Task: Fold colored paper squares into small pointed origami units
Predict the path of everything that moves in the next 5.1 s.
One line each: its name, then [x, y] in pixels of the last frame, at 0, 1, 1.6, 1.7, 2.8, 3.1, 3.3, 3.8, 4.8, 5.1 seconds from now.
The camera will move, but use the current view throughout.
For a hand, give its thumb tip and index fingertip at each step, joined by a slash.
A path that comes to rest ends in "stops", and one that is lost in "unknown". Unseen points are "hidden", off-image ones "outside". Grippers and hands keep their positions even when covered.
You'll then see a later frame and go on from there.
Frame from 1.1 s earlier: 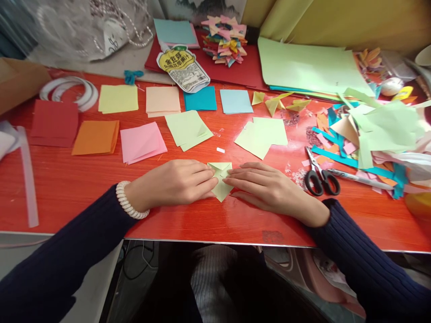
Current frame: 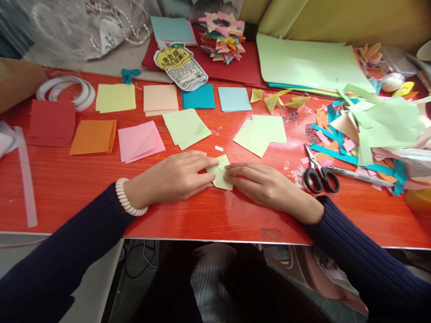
light green folded paper unit: [222, 173] [221, 175] [220, 174] [219, 173] [219, 169] [219, 169] [218, 169] [217, 170] [215, 164] [216, 164]
left hand: [210, 180]/[210, 179] [198, 179]/[214, 183] [196, 178]/[214, 185] [195, 177]/[214, 185] [198, 180]/[220, 181] [200, 180]/[219, 180] [205, 184]/[219, 181] [209, 183]/[215, 178] [211, 174]/[208, 172] [209, 171]/[207, 174]
right hand: [238, 187]/[226, 181] [235, 192]/[221, 176] [237, 188]/[221, 185] [234, 187]/[223, 184] [225, 171]/[226, 174] [232, 180]/[225, 172] [231, 189]/[223, 169] [229, 195]/[221, 161] [228, 168]/[221, 170] [228, 168]/[222, 173]

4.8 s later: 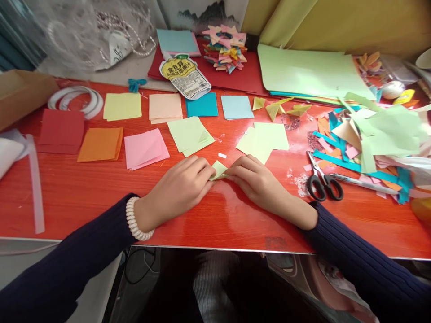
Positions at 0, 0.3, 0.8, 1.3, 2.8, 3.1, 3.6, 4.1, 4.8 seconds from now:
light green folded paper unit: [219, 171] [219, 172] [219, 172] [220, 170] [222, 169] [219, 169] [218, 168] [223, 172] [285, 141]
left hand: [215, 181]/[212, 180] [212, 179]/[210, 181] [214, 172]/[208, 177] [215, 166]/[206, 174] [212, 166]/[203, 173] [223, 196]/[232, 179] [215, 201]/[211, 178] [222, 169]/[217, 164] [291, 141]/[275, 143]
right hand: [232, 175]/[224, 177] [231, 176]/[226, 180] [227, 171]/[224, 171] [225, 167]/[224, 164] [240, 180]/[234, 173] [240, 181]/[233, 171] [241, 183]/[233, 170] [240, 183]/[232, 173] [290, 145]/[273, 153]

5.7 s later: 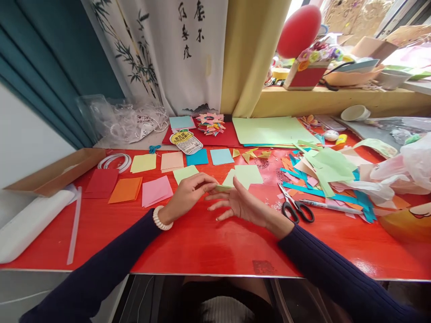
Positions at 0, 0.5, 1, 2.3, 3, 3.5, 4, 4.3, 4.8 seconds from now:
light green folded paper unit: [223, 188] [222, 199] [221, 208] [221, 207] [221, 207] [223, 207] [222, 194] [222, 197] [225, 204]
left hand: [216, 184]/[218, 186] [217, 203]/[220, 197] [212, 210]/[213, 210] [214, 212]/[216, 209] [213, 214]/[217, 211] [220, 206]/[218, 206] [224, 201]/[221, 203] [223, 196]/[219, 202] [224, 206]/[232, 194]
right hand: [228, 179]/[210, 189] [225, 197]/[217, 194] [229, 212]/[222, 207] [227, 205]/[223, 204] [224, 204]/[224, 204] [227, 202]/[225, 200] [224, 200]/[226, 194] [223, 201]/[228, 210] [222, 203]/[221, 210]

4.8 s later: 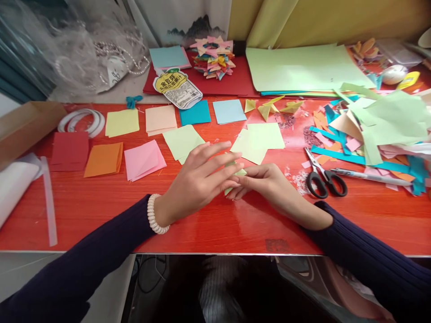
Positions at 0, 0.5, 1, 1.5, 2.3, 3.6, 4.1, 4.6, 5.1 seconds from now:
light green folded paper unit: [235, 179] [230, 171] [227, 167] [225, 173] [222, 186] [224, 173] [223, 190] [224, 182] [225, 180]
left hand: [233, 182]/[246, 166] [231, 178]/[238, 166] [234, 171]/[230, 168] [234, 168]/[225, 178] [231, 169]/[220, 182] [229, 176]/[220, 181] [227, 174]/[221, 177] [229, 171]/[220, 173] [230, 180]/[222, 186]
right hand: [231, 178]/[229, 188] [235, 172]/[226, 181] [225, 184]/[220, 187] [226, 184]/[228, 195] [227, 194]/[236, 204] [230, 180]/[233, 191] [229, 197]/[228, 204] [230, 188]/[224, 181] [236, 181]/[231, 178]

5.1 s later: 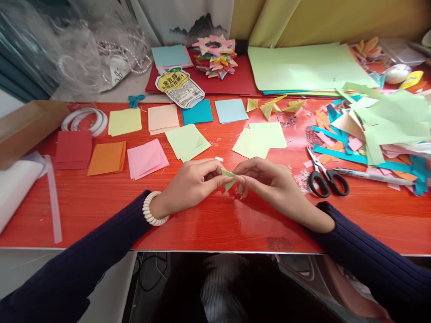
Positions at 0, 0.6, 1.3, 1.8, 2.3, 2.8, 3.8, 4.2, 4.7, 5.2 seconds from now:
light green folded paper unit: [229, 179] [282, 129] [293, 119] [302, 111] stops
light green paper square: [251, 144] [251, 144] [257, 146] [244, 167] [249, 170] [246, 160] [239, 160] [240, 160] stops
left hand: [233, 179]/[225, 185] [228, 169]/[231, 166] [247, 175]/[251, 157] [238, 182]/[239, 171] [235, 176]/[243, 173] [239, 163]/[242, 163] [241, 166]/[234, 163] [242, 161]/[236, 163] [241, 159]/[235, 164] [242, 166]/[233, 173]
right hand: [239, 180]/[234, 176] [285, 129]/[283, 137] [293, 126]/[289, 128] [272, 140]/[266, 146] [253, 161]/[245, 147] [251, 159]/[240, 161] [243, 161]/[246, 171] [244, 160]/[246, 173] [244, 161]/[246, 174] [243, 164]/[249, 177]

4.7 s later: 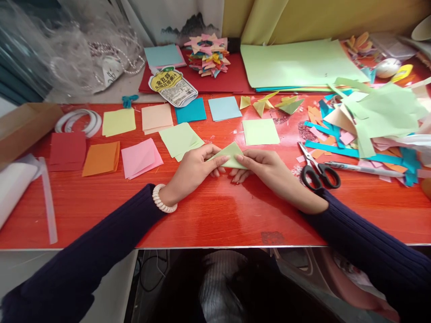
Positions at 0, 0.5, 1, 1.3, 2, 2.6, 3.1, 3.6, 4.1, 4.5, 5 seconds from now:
light green paper square: [231, 156] [231, 159] [237, 152] [235, 152] [232, 148] [235, 145] [226, 134] [238, 138] [240, 148] [238, 159] [239, 159]
left hand: [232, 155]/[227, 161] [234, 162]/[225, 170] [236, 157]/[230, 166] [233, 156]/[228, 163] [236, 161]/[230, 165] [231, 156]/[226, 168] [217, 141]/[221, 156] [230, 153]/[229, 145] [225, 158]/[224, 132] [228, 163]/[237, 129] [226, 173]/[237, 175]
right hand: [234, 156]/[237, 170] [233, 160]/[240, 172] [233, 157]/[239, 184] [241, 147]/[251, 179] [252, 140]/[259, 175] [254, 139]/[260, 173] [273, 126]/[259, 143] [240, 152]/[231, 157] [235, 159]/[236, 171] [244, 152]/[237, 152] [244, 151]/[235, 150]

